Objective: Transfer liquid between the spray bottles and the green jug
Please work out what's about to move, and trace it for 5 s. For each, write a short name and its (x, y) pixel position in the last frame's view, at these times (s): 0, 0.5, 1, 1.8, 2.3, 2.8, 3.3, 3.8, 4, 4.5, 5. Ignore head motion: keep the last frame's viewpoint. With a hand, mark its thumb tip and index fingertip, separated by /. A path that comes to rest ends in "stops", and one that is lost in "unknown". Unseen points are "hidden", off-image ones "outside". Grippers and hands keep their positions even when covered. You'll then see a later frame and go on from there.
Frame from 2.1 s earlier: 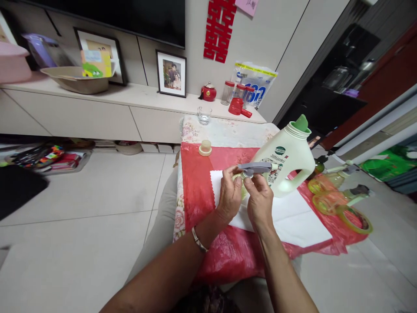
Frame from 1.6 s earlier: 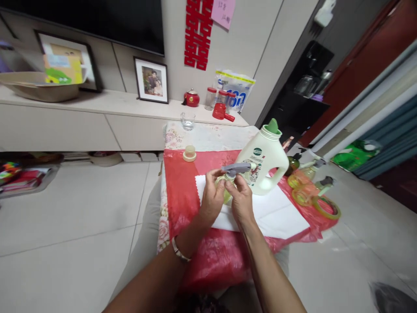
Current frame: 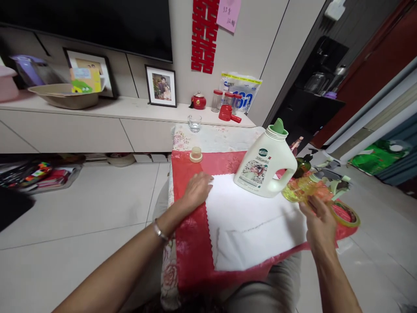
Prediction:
left hand: (211, 186)/(214, 183) (208, 177)/(211, 176) (212, 220)/(218, 219) (216, 224)/(221, 227) (214, 215)/(230, 187) (226, 216)/(238, 192) (228, 216)/(237, 191) (231, 216)/(243, 192) (231, 213)/(243, 188) (229, 211)/(238, 194) (228, 213)/(238, 197)
right hand: (300, 201)/(309, 195) (241, 247)/(233, 238) (223, 259)/(217, 262) (221, 257)/(216, 256) (256, 234)/(269, 207) (267, 231)/(301, 217) (263, 231)/(294, 213) (263, 228)/(286, 205) (278, 214)/(282, 199) (292, 191)/(313, 194) (292, 183)/(313, 188)

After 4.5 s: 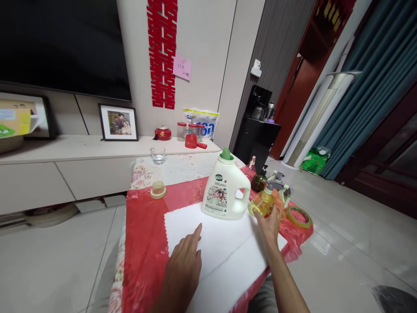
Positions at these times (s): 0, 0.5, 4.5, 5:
gray and green trigger spray head: (274, 185) (272, 185) hidden (173, 207)
right hand: (255, 207)/(274, 204) (253, 199)/(272, 199) unknown

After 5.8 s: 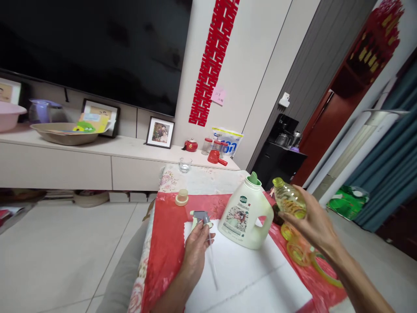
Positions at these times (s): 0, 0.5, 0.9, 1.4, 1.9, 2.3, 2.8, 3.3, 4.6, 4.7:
yellow ribbed spray bottle: (289, 199) (279, 186) (275, 184) (273, 183) (273, 183) (273, 181) (274, 179) (274, 178) stops
right hand: (283, 208)/(292, 186) (279, 197)/(281, 175) (276, 195)/(276, 172) (278, 193)/(274, 172) (281, 193)/(273, 172) (282, 192)/(273, 171) (284, 190)/(275, 168) (283, 189)/(274, 167) (288, 186)/(275, 165) (287, 186)/(276, 164)

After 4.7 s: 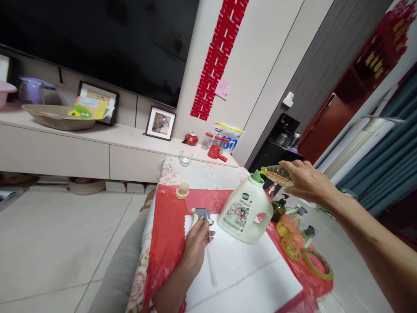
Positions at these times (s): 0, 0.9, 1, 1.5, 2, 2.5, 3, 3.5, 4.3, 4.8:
right hand: (290, 186)/(280, 164) (292, 183)/(279, 162) (292, 182)/(279, 161) (292, 180)/(278, 160) (290, 179)/(278, 159) (292, 177)/(279, 158) (292, 176)/(279, 157) (293, 175)/(278, 156) (292, 174)/(277, 158) (293, 172)/(275, 157)

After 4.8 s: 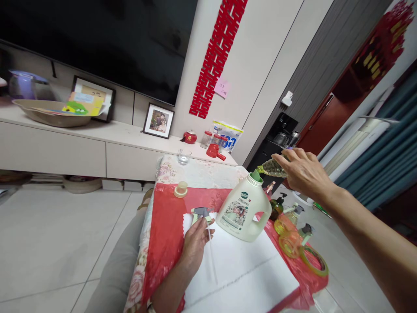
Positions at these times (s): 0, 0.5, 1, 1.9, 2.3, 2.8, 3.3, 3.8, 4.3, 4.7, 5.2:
yellow ribbed spray bottle: (275, 168) (273, 166) (272, 166) (282, 180) (251, 280) (235, 288) (235, 287) (229, 255) (226, 257) (227, 258) (225, 253)
gray and green trigger spray head: (201, 213) (202, 213) (201, 214) (200, 212) (196, 211) (195, 210) (194, 210) (209, 218) (209, 218) (207, 216) (206, 213)
left hand: (208, 219)/(207, 219) (208, 219)/(207, 219) (208, 219)/(206, 218) (207, 218)/(206, 218) (201, 214)/(200, 215) (199, 215)/(198, 214) (199, 216)/(199, 213) (215, 225)/(215, 223) (217, 226)/(218, 224) (214, 223)/(216, 222) (213, 221)/(213, 216)
right hand: (291, 171)/(274, 156) (289, 169)/(272, 156) (288, 167)/(271, 156) (279, 188)/(284, 165) (252, 299)/(254, 256) (234, 307)/(244, 266) (234, 311)/(246, 267) (226, 269)/(242, 243) (224, 267)/(240, 241) (232, 271)/(251, 244) (247, 265)/(243, 246)

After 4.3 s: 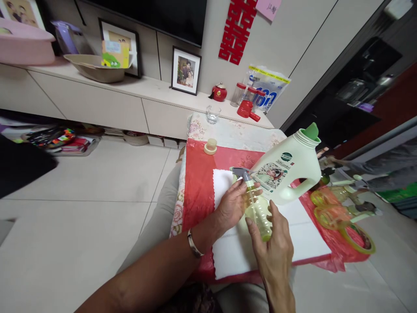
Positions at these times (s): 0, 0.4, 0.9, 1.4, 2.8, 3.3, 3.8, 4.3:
yellow ribbed spray bottle: (257, 213) (257, 214) (255, 210) (252, 207) hidden (235, 144) stops
gray and green trigger spray head: (241, 175) (239, 172) (239, 169) (235, 167) hidden (241, 127) stops
yellow round spray bottle: (329, 216) (329, 216) (329, 216) (329, 216) (329, 216) (332, 215) (351, 221) (282, 259)
gray and green trigger spray head: (365, 210) (365, 210) (365, 210) (365, 210) (365, 210) (363, 210) (403, 216) (321, 226)
left hand: (248, 184)/(249, 182) (245, 181)/(246, 180) (244, 178)/(244, 174) (242, 178)/(242, 175) unknown
right hand: (253, 220)/(273, 202) (261, 226)/(286, 208) (279, 225)/(274, 207) (266, 226)/(266, 209) (325, 259)/(334, 251) (329, 213)/(362, 218) (336, 218)/(354, 215) (297, 283)/(279, 230)

